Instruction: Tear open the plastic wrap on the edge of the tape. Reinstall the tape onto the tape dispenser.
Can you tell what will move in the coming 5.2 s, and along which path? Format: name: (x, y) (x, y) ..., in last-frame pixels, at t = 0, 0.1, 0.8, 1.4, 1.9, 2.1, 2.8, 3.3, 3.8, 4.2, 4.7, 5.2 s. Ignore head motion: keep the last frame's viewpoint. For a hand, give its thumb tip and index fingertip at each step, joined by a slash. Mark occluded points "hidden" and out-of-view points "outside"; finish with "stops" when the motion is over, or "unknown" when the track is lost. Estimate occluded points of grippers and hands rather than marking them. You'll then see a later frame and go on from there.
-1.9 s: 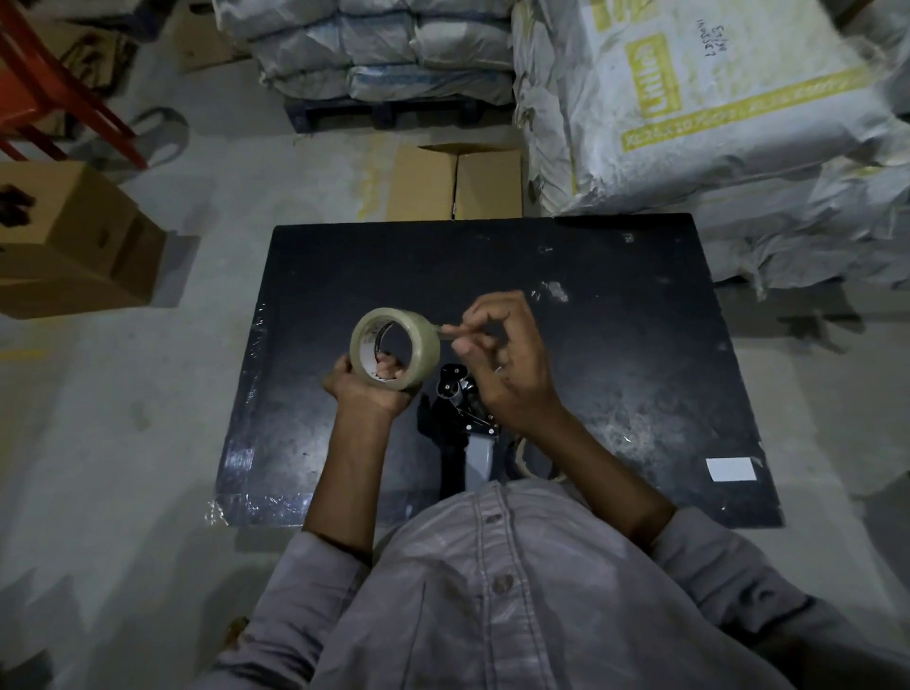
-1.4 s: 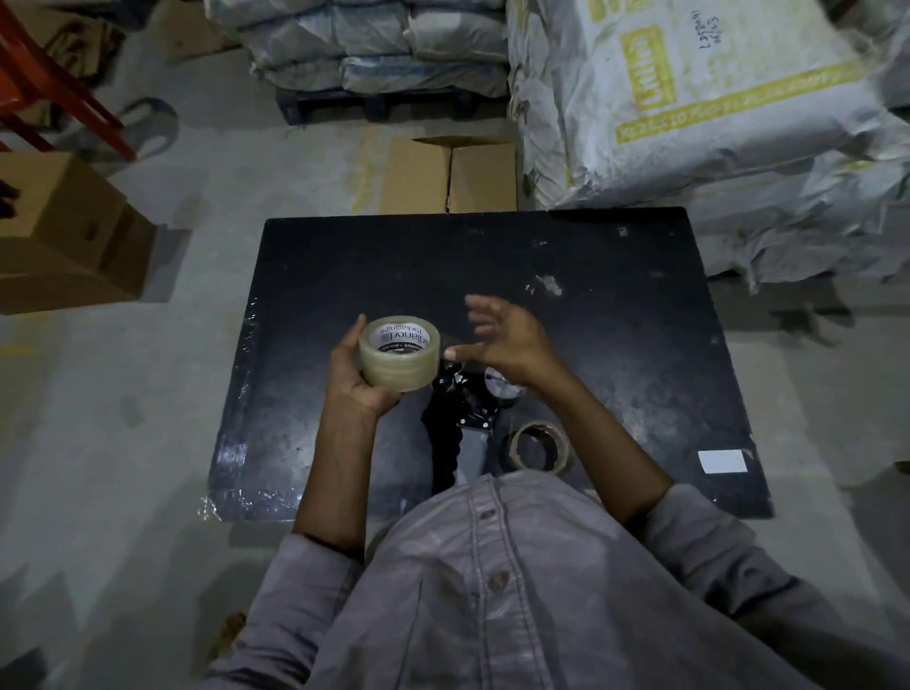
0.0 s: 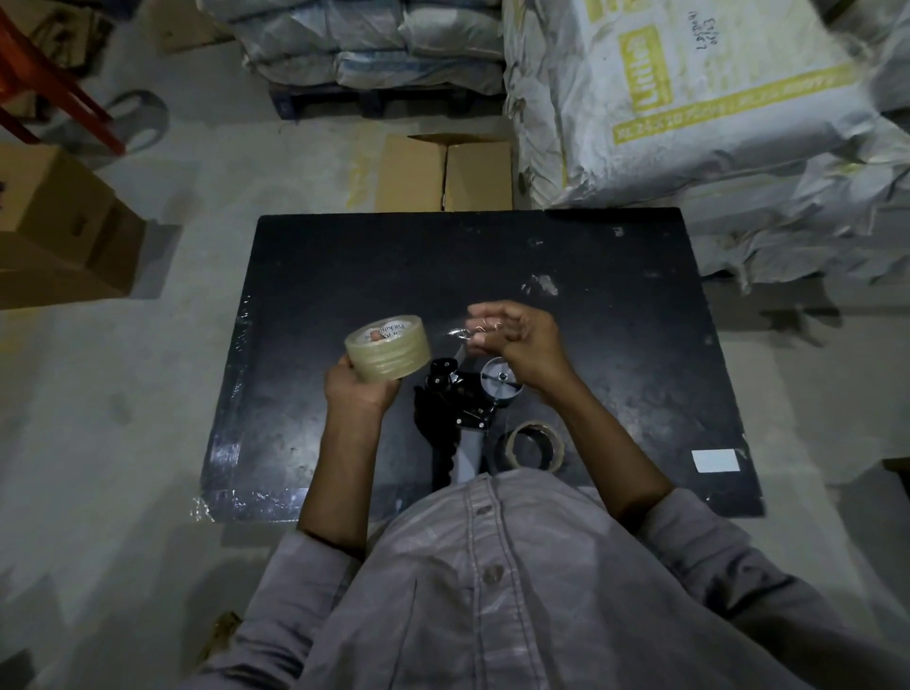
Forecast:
clear packing tape roll: (387, 349) (386, 344) (389, 356) (412, 365) (451, 371) (475, 360) (530, 369) (509, 375) (490, 354) (495, 347) (505, 374) (493, 380)
left hand: (364, 344)/(380, 329) (365, 347)/(380, 330) (366, 356)/(385, 336) (392, 357)/(396, 353) (424, 352)/(437, 357) (437, 346)/(460, 350) (421, 352)/(424, 341) (493, 355)/(479, 344) (463, 343)/(470, 351) (460, 358)/(481, 382) (409, 367)/(411, 346) (483, 421)/(468, 337)
right hand: (478, 338)/(475, 310) (483, 328)/(482, 290) (491, 310)/(494, 299) (540, 309)/(533, 304) (472, 360)/(484, 355) (486, 353)/(511, 344) (541, 348)/(515, 332) (516, 344)/(494, 338) (508, 332)/(502, 315) (509, 339)/(510, 306) (507, 343)/(512, 331) (492, 350)/(505, 347)

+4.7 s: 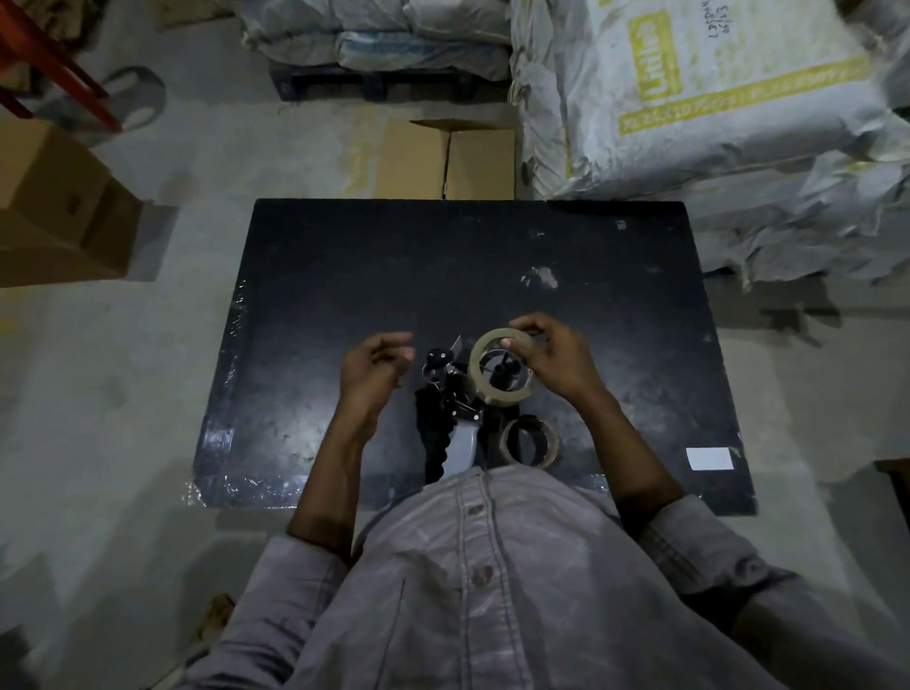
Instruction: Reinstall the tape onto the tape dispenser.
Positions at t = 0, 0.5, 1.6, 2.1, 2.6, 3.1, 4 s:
left hand: (405, 357)/(407, 336) (478, 414)/(466, 329) (424, 373)/(431, 362) (434, 400)/(445, 374) (422, 393)/(432, 382) (433, 403)/(420, 411) (482, 359)/(476, 354)
right hand: (505, 335)/(511, 324) (490, 342)/(503, 339) (510, 351)/(505, 343) (506, 359)/(501, 355) (511, 361)/(508, 351) (510, 358)/(506, 355) (505, 341)/(510, 335)

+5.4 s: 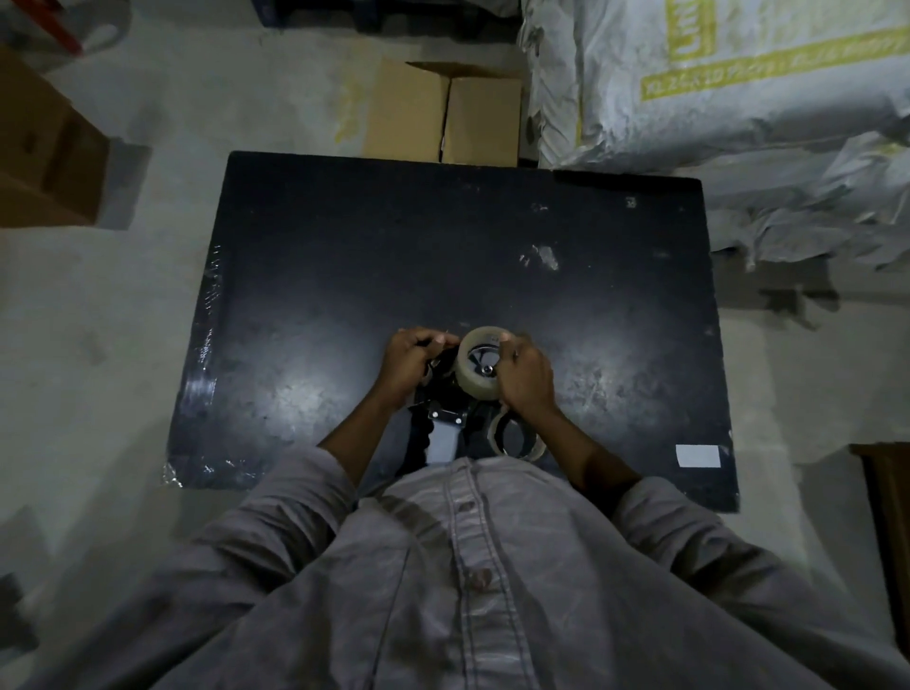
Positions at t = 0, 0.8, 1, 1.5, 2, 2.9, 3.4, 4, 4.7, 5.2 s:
left hand: (443, 338)/(457, 339) (472, 354)/(461, 343) (475, 358)/(463, 346) (472, 367)/(459, 349) (474, 367)/(471, 343) (459, 372)/(473, 339) (460, 362)/(466, 351) (463, 367)/(458, 358) (464, 365)/(465, 354) (461, 365)/(455, 352)

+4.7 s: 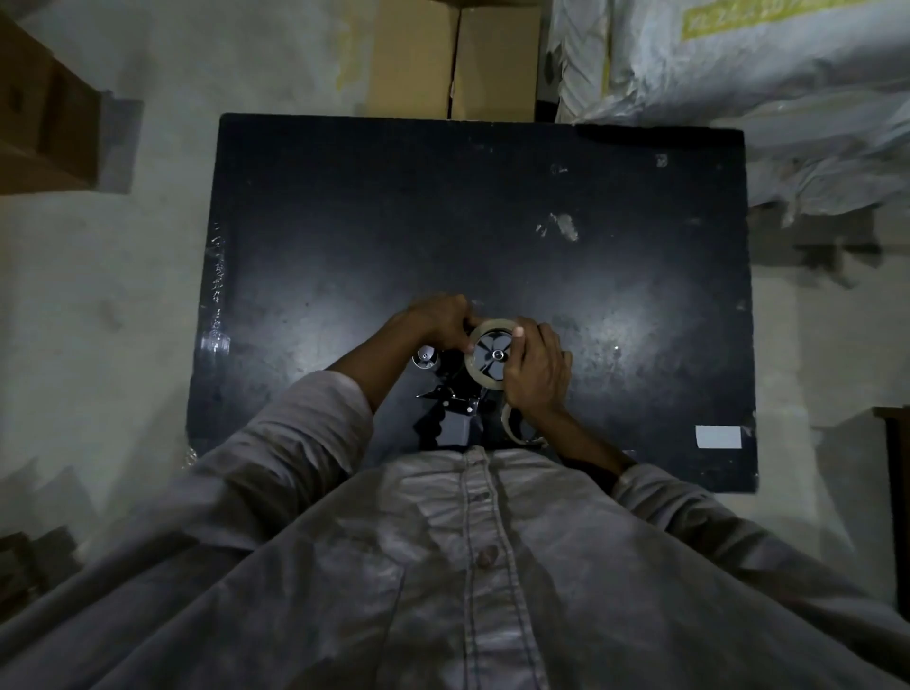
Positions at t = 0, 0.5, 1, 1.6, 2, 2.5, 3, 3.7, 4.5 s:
left hand: (476, 347)/(478, 333) (473, 346)/(467, 332) (476, 344)/(467, 332) (474, 348)/(463, 328) (475, 347)/(467, 313) (449, 322)/(429, 306) (432, 370)/(432, 376) (440, 365)/(429, 380) (432, 374)/(434, 378)
right hand: (526, 326)/(520, 327) (526, 325)/(521, 329) (526, 326)/(520, 329) (524, 330)/(519, 327) (517, 330)/(520, 328) (508, 327)/(531, 321) (496, 329)/(514, 320) (499, 343)/(511, 336) (438, 433)/(474, 373)

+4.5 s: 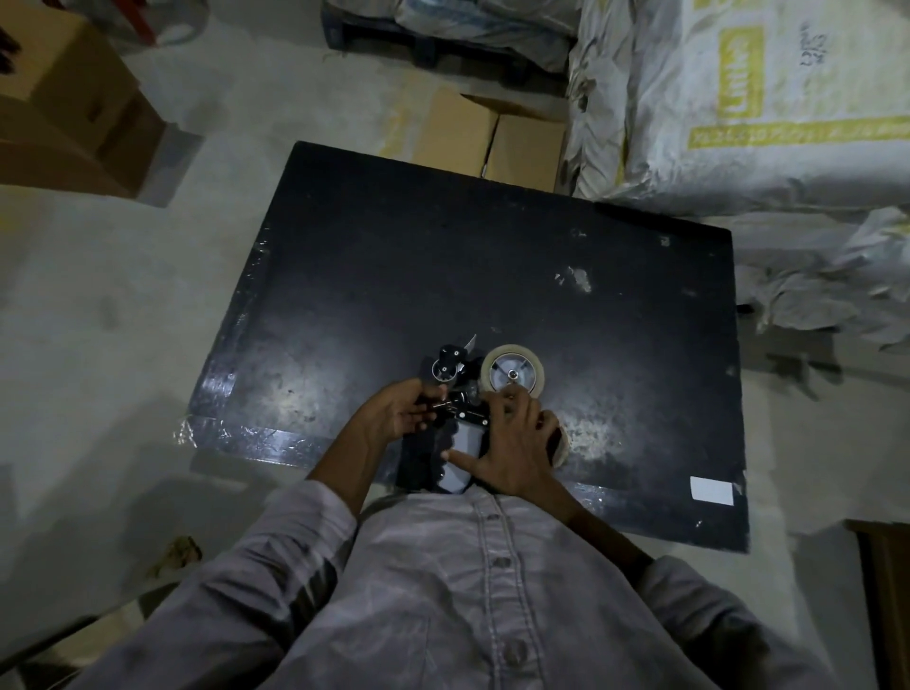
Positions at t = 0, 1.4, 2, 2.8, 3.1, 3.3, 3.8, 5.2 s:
clear packing tape roll: (512, 374) (477, 345) (461, 346) (454, 347) stops
handheld tape dispenser: (468, 397) (461, 393) (455, 393) (455, 397) stops
left hand: (444, 390)/(445, 396) (432, 430)/(435, 431) (409, 453)/(417, 447) (404, 467)/(400, 470) (380, 451)/(378, 450) (365, 424)/(372, 437) (432, 454)/(395, 390) (408, 447)/(413, 446)
right hand: (446, 443)/(486, 394) (474, 420)/(493, 381) (479, 428)/(493, 383) (482, 426)/(493, 377) (480, 423)/(492, 377) (478, 422)/(489, 375) (466, 422)/(484, 375) (453, 421)/(472, 373)

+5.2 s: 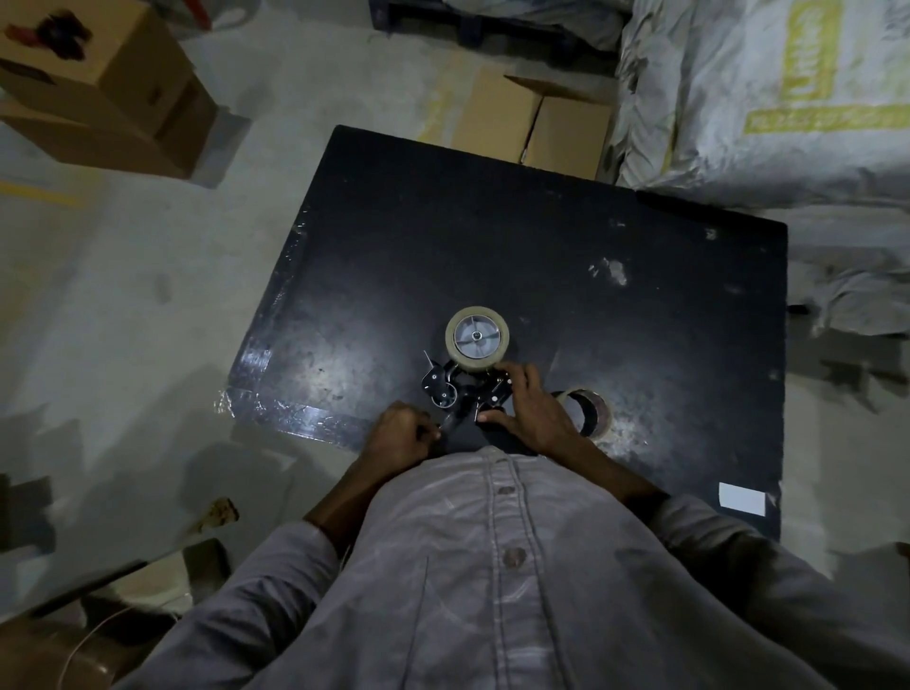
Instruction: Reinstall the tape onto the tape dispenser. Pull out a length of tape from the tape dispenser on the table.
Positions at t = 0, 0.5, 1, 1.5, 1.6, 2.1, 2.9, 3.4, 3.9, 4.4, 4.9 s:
clear packing tape roll: (476, 337) (478, 338) (477, 337) (480, 340) (478, 340) (479, 340) (483, 350) (485, 337) (513, 338) (528, 340) (517, 340)
handheld tape dispenser: (473, 387) (475, 387) (474, 386) (474, 388) (473, 388) (474, 390) (471, 397) (477, 391) (495, 390) (504, 386) (492, 385)
left hand: (431, 431)/(436, 431) (420, 429)/(424, 428) (420, 431)/(422, 432) (424, 422)/(421, 417) (417, 412)/(410, 410) (420, 390)/(438, 448) (413, 408)/(425, 419) (417, 402)/(429, 414) (437, 373)/(437, 376) (448, 356)/(453, 359) (446, 349)/(449, 354)
right hand: (476, 409)/(498, 363) (474, 406)/(500, 361) (471, 403)/(503, 362) (472, 406)/(508, 365) (475, 410)/(510, 365) (503, 356)/(506, 392) (494, 382)/(483, 416) (498, 371)/(491, 415) (527, 377)/(520, 423) (535, 382)/(522, 431) (525, 383)/(513, 434)

